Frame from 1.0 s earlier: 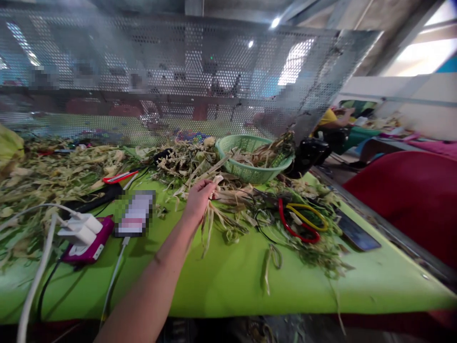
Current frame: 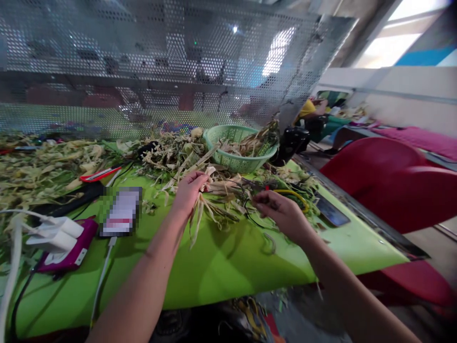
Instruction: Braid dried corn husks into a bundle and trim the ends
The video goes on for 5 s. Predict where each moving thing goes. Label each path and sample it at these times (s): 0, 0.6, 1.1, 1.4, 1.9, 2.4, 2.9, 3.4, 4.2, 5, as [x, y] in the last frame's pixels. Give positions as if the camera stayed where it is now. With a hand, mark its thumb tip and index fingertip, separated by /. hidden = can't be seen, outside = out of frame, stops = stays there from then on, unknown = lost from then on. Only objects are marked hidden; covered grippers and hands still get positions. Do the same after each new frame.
braided corn husk bundle: [206, 186] [209, 186] [224, 188] [222, 185] [217, 184] [201, 177] [190, 172] [205, 180] [216, 185] [221, 189]
red and yellow handled scissors: [293, 198] [293, 198] [293, 198] [293, 198] [280, 204] [294, 191] [268, 177] [264, 177] stops
thin black string: [251, 206] [255, 206] [235, 177] [230, 179] hidden hidden hidden hidden [227, 181] [226, 181]
left hand: [209, 176]/[208, 179] [213, 176]/[212, 177] [226, 180]/[223, 185] [224, 178]/[221, 181] [220, 176]/[218, 180] [204, 169]/[202, 171] [192, 164]/[192, 166] [206, 173]/[204, 174] [219, 178]/[216, 181] [228, 183]/[224, 188]
right hand: [258, 205]/[255, 201] [259, 210]/[260, 213] [237, 181]/[240, 183] [231, 183]/[230, 185] [287, 204]/[276, 191] [295, 198]/[282, 178] [272, 181]/[262, 170] [223, 180]/[217, 181] [231, 182]/[229, 184] [229, 181]/[231, 181]

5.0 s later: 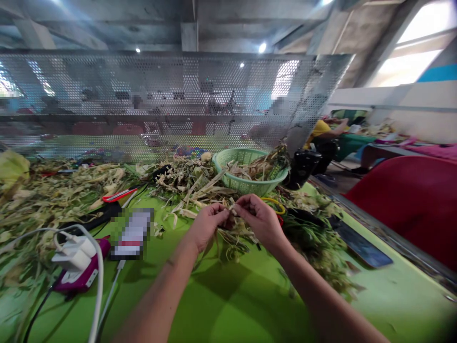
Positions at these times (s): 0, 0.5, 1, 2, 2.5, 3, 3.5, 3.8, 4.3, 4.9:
braided corn husk bundle: [228, 215] [229, 212] [228, 212] [228, 215] [231, 222] [224, 211] [231, 219] [226, 212] [220, 215] [165, 194]
thin black string: [233, 208] [233, 210] [233, 210] [234, 213] [235, 215] [228, 211] [234, 212] [230, 211] [226, 215] [228, 197]
left hand: [235, 210]/[231, 214] [231, 207]/[230, 210] [231, 207]/[229, 211] [227, 212]/[225, 216] [233, 226]/[233, 228] [225, 206]/[222, 209] [232, 222]/[233, 225] [227, 208]/[224, 209] [224, 208]/[221, 208] [166, 179]/[164, 184]
right hand: [236, 207]/[239, 207] [234, 213]/[235, 214] [232, 212]/[235, 213] [238, 215]/[238, 217] [236, 215]/[237, 217] [233, 215]/[230, 216] [236, 213]/[234, 215] [232, 213]/[233, 218] [228, 221]/[232, 229] [291, 214]/[306, 223]

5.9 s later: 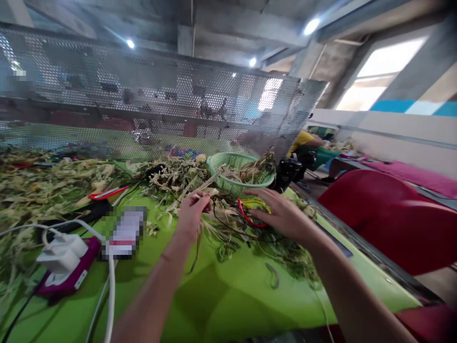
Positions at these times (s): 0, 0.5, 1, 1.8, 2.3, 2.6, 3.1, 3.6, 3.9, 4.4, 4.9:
braided corn husk bundle: [206, 201] [217, 206] [228, 217] [227, 216] [229, 218] [227, 215] [222, 215] [217, 226] [215, 230] stops
thin black string: [221, 192] [218, 208] [229, 211] [228, 207] [231, 209] [228, 209] [225, 212] [222, 216] stops
left hand: [211, 196]/[208, 199] [214, 202]/[212, 204] [228, 218]/[229, 219] [223, 216]/[227, 216] [223, 220]/[232, 207] [220, 210]/[224, 210] [226, 207]/[223, 210] [224, 209]/[220, 213] [223, 215]/[219, 215] [225, 220]/[222, 218] [225, 215]/[221, 214]
right hand: [252, 211]/[246, 193] [220, 212]/[220, 212] [231, 208]/[231, 212] [230, 208]/[229, 214] [232, 209]/[233, 211] [231, 210]/[231, 212] [226, 213]/[227, 215] [222, 218]/[224, 220] [226, 218]/[229, 221] [228, 213]/[228, 222] [227, 216]/[226, 216]

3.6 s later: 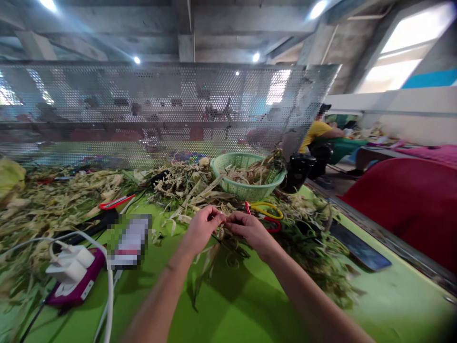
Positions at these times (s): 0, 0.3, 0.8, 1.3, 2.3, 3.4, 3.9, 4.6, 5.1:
left hand: [226, 214]/[222, 219] [226, 221]/[223, 221] [229, 226]/[225, 224] [227, 220]/[224, 220] [222, 224]/[220, 219] [220, 221]/[230, 218] [219, 219]/[228, 218] [220, 219]/[226, 217] [221, 216]/[223, 216]
right hand: [224, 224]/[227, 226] [228, 224]/[233, 227] [229, 219]/[231, 228] [231, 222]/[229, 222] [227, 224]/[227, 226] [227, 219]/[226, 217] [227, 221]/[227, 218] [229, 218]/[228, 217] [231, 215]/[234, 219]

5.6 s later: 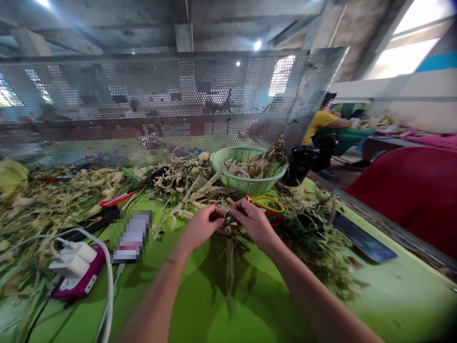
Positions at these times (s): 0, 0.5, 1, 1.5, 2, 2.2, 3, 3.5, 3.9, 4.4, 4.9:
braided corn husk bundle: [228, 232] [227, 229] [220, 230] [217, 228] [215, 226] [216, 226] [220, 233] stops
thin black string: [228, 215] [223, 215] [221, 214] [219, 216] [220, 220] [223, 219] [225, 215] stops
left hand: [225, 220]/[224, 219] [212, 213]/[211, 215] [208, 215]/[217, 213] [212, 211]/[208, 216] [213, 205]/[209, 212] [212, 204]/[211, 210] [224, 220]/[224, 215] stops
right hand: [231, 210]/[233, 213] [235, 207]/[239, 212] [230, 214]/[228, 211] [231, 216]/[228, 218] [233, 216]/[228, 219] [233, 214]/[230, 217] [228, 213]/[228, 215] [227, 214]/[226, 211] [227, 219]/[224, 214] [228, 214]/[229, 213] [227, 217]/[226, 217]

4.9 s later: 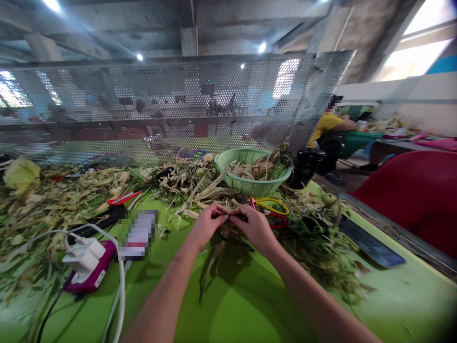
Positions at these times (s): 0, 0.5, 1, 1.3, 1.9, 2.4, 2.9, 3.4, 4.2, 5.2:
braided corn husk bundle: [224, 232] [225, 231] [226, 233] [227, 231] [233, 237] [232, 237] [231, 235] [232, 236] [231, 234] [224, 222]
left hand: [230, 217]/[228, 215] [225, 215]/[227, 217] [226, 219]/[226, 213] [224, 219]/[229, 214] [227, 218]/[229, 212] [226, 217]/[228, 211] [226, 218]/[227, 212] [225, 217]/[229, 212] [229, 217]/[228, 215] [218, 206]/[215, 207]

